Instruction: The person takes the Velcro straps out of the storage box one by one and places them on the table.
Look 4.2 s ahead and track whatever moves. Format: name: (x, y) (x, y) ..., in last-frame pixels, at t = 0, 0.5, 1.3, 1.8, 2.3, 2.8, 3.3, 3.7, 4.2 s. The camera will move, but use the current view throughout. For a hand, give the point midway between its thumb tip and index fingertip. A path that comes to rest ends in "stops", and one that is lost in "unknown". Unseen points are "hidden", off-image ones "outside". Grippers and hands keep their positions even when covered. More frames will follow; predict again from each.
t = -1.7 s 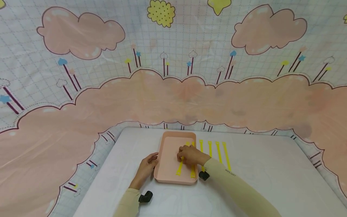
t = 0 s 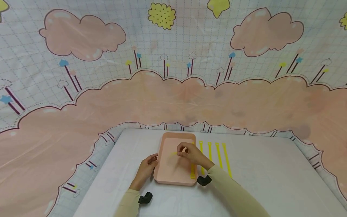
yellow Velcro strap: (181, 153) (181, 150) (186, 151) (194, 150) (203, 151) (212, 153) (220, 154) (227, 155) (233, 156)
right hand: (174, 153) (177, 147) (183, 142) (190, 141) (200, 141) (209, 143) (217, 145) (224, 145) (230, 147)

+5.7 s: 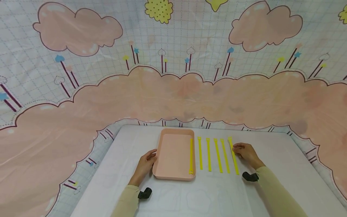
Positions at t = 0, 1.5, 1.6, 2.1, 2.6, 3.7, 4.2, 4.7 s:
right hand: (229, 147) (221, 145) (219, 146) (208, 149) (199, 150) (185, 150) (182, 154) (181, 158)

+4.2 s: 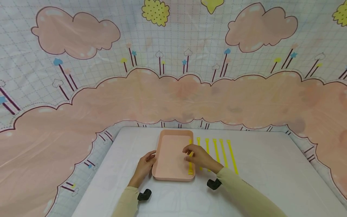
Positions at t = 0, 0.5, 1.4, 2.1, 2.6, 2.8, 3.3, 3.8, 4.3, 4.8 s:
yellow Velcro strap: (191, 157) (191, 157) (190, 157) (183, 157) (182, 156) (182, 157) (181, 158) (178, 154) (178, 150) (180, 147)
right hand: (180, 155) (180, 159) (180, 154) (178, 155) (176, 156) (176, 156) (175, 157) (175, 153) (175, 149) (175, 146)

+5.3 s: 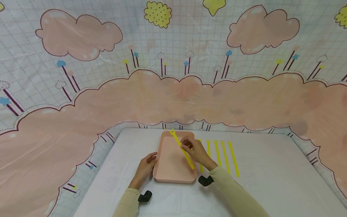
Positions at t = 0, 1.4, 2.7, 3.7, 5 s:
yellow Velcro strap: (183, 149) (195, 148) (218, 151) (239, 154) (241, 159)
right hand: (177, 145) (192, 143) (216, 146) (234, 148) (238, 153)

